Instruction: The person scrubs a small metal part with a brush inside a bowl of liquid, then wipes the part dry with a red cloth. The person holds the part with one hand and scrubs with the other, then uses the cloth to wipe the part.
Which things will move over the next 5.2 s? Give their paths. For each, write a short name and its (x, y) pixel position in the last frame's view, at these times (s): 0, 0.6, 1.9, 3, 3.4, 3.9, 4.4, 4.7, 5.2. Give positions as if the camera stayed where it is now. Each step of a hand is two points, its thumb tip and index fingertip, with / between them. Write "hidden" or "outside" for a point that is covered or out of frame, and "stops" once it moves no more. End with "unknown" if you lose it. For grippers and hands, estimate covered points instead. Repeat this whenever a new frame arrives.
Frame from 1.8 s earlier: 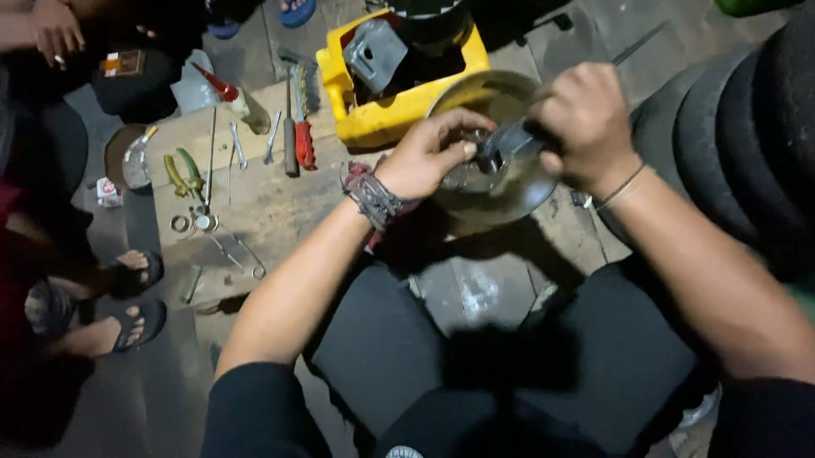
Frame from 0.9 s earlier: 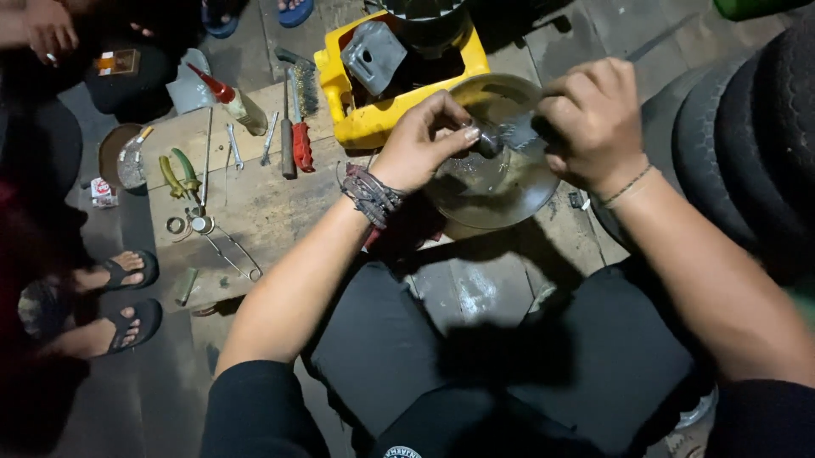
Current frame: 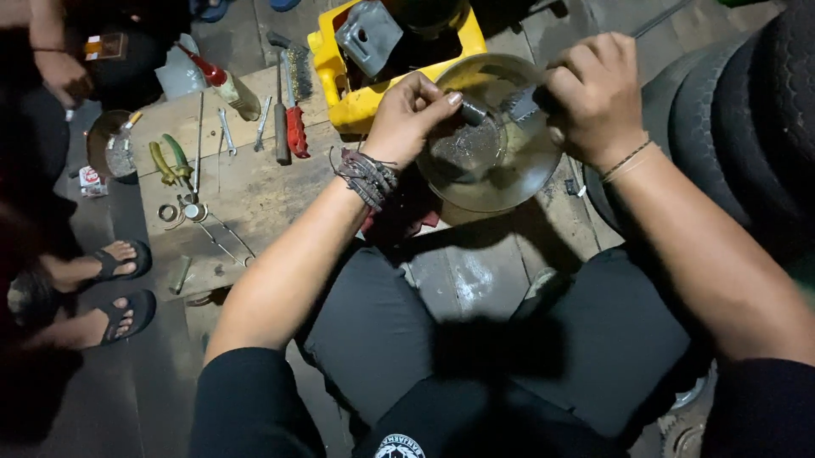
small cylindrical metal part: (467, 111) (475, 117) (472, 146) (481, 133) (481, 125) (486, 129) (490, 126) (488, 121) (491, 116)
black long-handled brush: (560, 83) (555, 93) (555, 102) (549, 97) (563, 96) (548, 100) (550, 108) (570, 95) (562, 106)
left hand: (459, 98)/(436, 103) (467, 100)/(442, 111) (472, 120)/(440, 131) (475, 118)/(451, 123) (471, 115)/(459, 112) (476, 123)/(488, 100) (479, 116)/(496, 94) (474, 108)/(493, 89) (479, 104)/(495, 81)
right hand: (555, 101)/(556, 79) (538, 72)/(536, 81) (550, 70)/(545, 86) (525, 82)/(537, 95) (545, 66)/(552, 81) (535, 80)/(533, 80) (536, 73)/(540, 87) (580, 96)/(560, 79) (550, 94)/(544, 94)

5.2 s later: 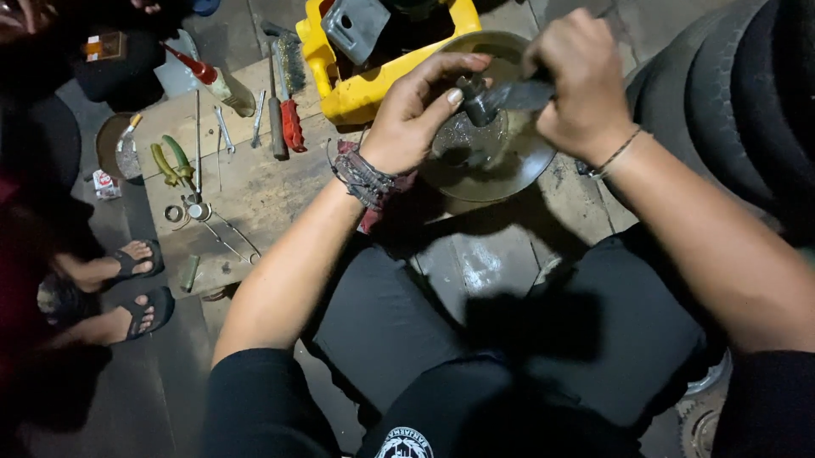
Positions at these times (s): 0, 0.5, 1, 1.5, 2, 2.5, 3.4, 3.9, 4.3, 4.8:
small cylindrical metal part: (476, 102) (477, 102) (475, 105) (471, 106) (468, 106) (467, 109) (475, 104) (475, 106) (481, 112) (486, 116)
black long-handled brush: (558, 84) (549, 82) (539, 88) (534, 89) (530, 90) (536, 83) (526, 89) (529, 89) (538, 86) (548, 85)
left hand: (462, 90)/(479, 64) (462, 93)/(474, 68) (466, 93)/(463, 80) (465, 87)/(440, 90) (463, 88)/(459, 85) (463, 84)/(440, 101) (472, 83)/(438, 100) (472, 92)/(445, 104) (476, 101)/(463, 98) (478, 112)/(484, 69)
right hand: (545, 72)/(538, 72) (530, 69)/(528, 66) (520, 55)/(525, 67) (521, 58)/(525, 71) (524, 63)/(522, 77) (529, 53)/(525, 67) (518, 56)/(520, 68) (502, 68)/(505, 76) (527, 44)/(530, 59) (520, 55)/(532, 73)

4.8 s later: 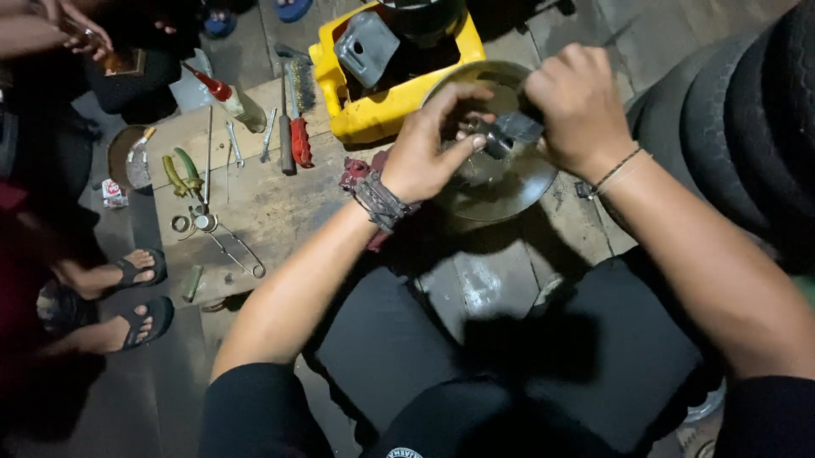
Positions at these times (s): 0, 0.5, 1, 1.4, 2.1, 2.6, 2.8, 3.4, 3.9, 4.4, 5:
small cylindrical metal part: (492, 140) (490, 142) (484, 135) (476, 128) (474, 126) (471, 124) (454, 121) (442, 127) (434, 118) (453, 120) (455, 133)
black long-handled brush: (550, 112) (558, 107) (561, 99) (558, 102) (533, 123) (533, 119) (538, 134) (509, 138) (532, 130) (550, 105) (532, 118)
left hand: (484, 136)/(490, 96) (483, 142)/(491, 88) (467, 141)/(488, 81) (459, 135)/(481, 81) (466, 116)/(470, 91) (465, 105)/(457, 105) (448, 98)/(442, 99) (435, 105)/(425, 99) (423, 94)/(422, 88) (441, 109)/(443, 87) (448, 121)/(451, 102)
right hand: (524, 84)/(535, 101) (547, 76)/(549, 92) (569, 80)/(564, 83) (578, 88)/(564, 81) (513, 84)/(523, 99) (522, 81)/(529, 95) (536, 135)/(531, 124) (484, 159)/(491, 164) (512, 139)/(510, 133) (547, 127)/(555, 92) (541, 134)/(540, 109)

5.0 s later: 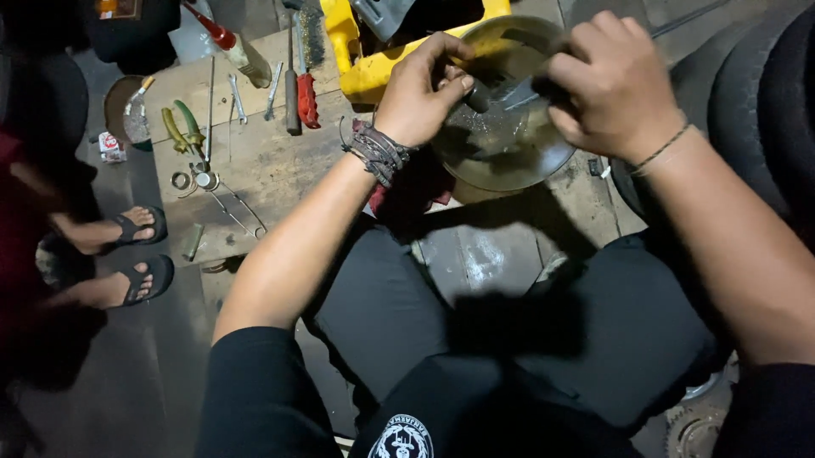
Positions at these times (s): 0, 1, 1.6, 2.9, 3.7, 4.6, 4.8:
small cylindrical metal part: (472, 94) (483, 101) (479, 96) (484, 87) (489, 97) (493, 102) (487, 96)
black long-handled brush: (555, 81) (545, 91) (557, 83) (557, 82) (556, 69) (569, 70) (564, 78)
left hand: (465, 80)/(470, 58) (479, 86)/(479, 70) (471, 80)/(470, 62) (472, 72)/(483, 45) (474, 87)/(490, 58) (477, 97)/(498, 64) (471, 88)/(493, 54)
right hand: (563, 100)/(565, 72) (538, 113)/(527, 83) (550, 103)/(551, 75) (560, 97)/(552, 71) (559, 89)/(557, 57) (568, 85)/(561, 60) (561, 89)/(556, 66)

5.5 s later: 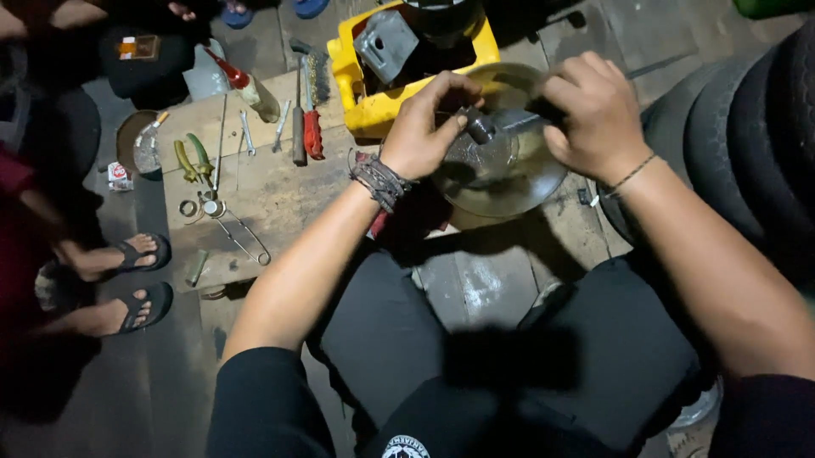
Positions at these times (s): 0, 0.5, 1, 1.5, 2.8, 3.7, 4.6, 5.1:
small cylindrical metal part: (476, 125) (473, 128) (473, 120) (467, 130) (463, 111) (376, 128) (344, 159) (335, 157)
black long-handled brush: (555, 107) (547, 109) (532, 111) (547, 116) (549, 114) (507, 160) (512, 153) (503, 138)
left hand: (461, 116)/(477, 91) (461, 114)/(469, 93) (469, 106)/(477, 88) (473, 104)/(460, 109) (458, 80)/(458, 109) (367, 110)/(361, 105) (346, 149)/(340, 131) (336, 152)/(330, 135)
right hand: (559, 123)/(554, 96) (549, 121)/(535, 102) (504, 152)/(508, 113) (534, 131)/(529, 120) (519, 137)/(527, 109) (503, 167)/(492, 155) (520, 161)/(515, 154) (489, 128)/(482, 85)

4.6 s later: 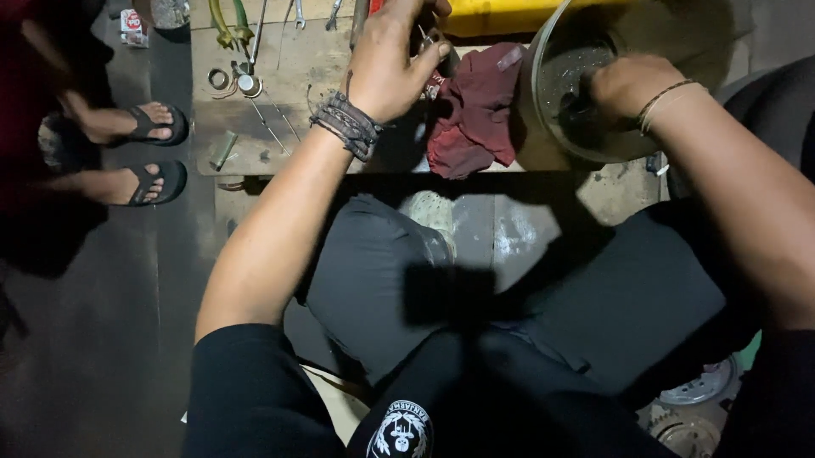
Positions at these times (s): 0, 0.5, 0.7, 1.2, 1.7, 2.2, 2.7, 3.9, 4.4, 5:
small cylindrical metal part: (437, 53) (418, 51) (405, 57) (398, 71) (357, 28) (354, 27) (351, 26) (436, 53) (436, 49) (435, 45)
black long-handled brush: (604, 97) (615, 72) (615, 76) (614, 88) stops
red cloth: (475, 112) (475, 112) (475, 112) (468, 102) (423, 101) (394, 139) (404, 138) (444, 136) (452, 108) (452, 95)
left hand: (441, 42)/(444, 13) (420, 45)/(421, 19) (408, 52)/(412, 26) (402, 66)/(401, 42) (348, 4)/outside outside/(235, 24) (337, 2)/(320, 0) (437, 53)/(446, 21) (452, 55)/(399, 94) (415, 30)/(392, 54)
right hand: (614, 107)/(607, 98) (607, 55)/outside (548, 45)/(578, 1) (463, 98)/(459, 94) (449, 26)/(461, 43) (394, 93)/(392, 80) (405, 116)/(391, 106) (461, 53)/(442, 46) (474, 64)/(463, 91) (509, 38)/(453, 29)

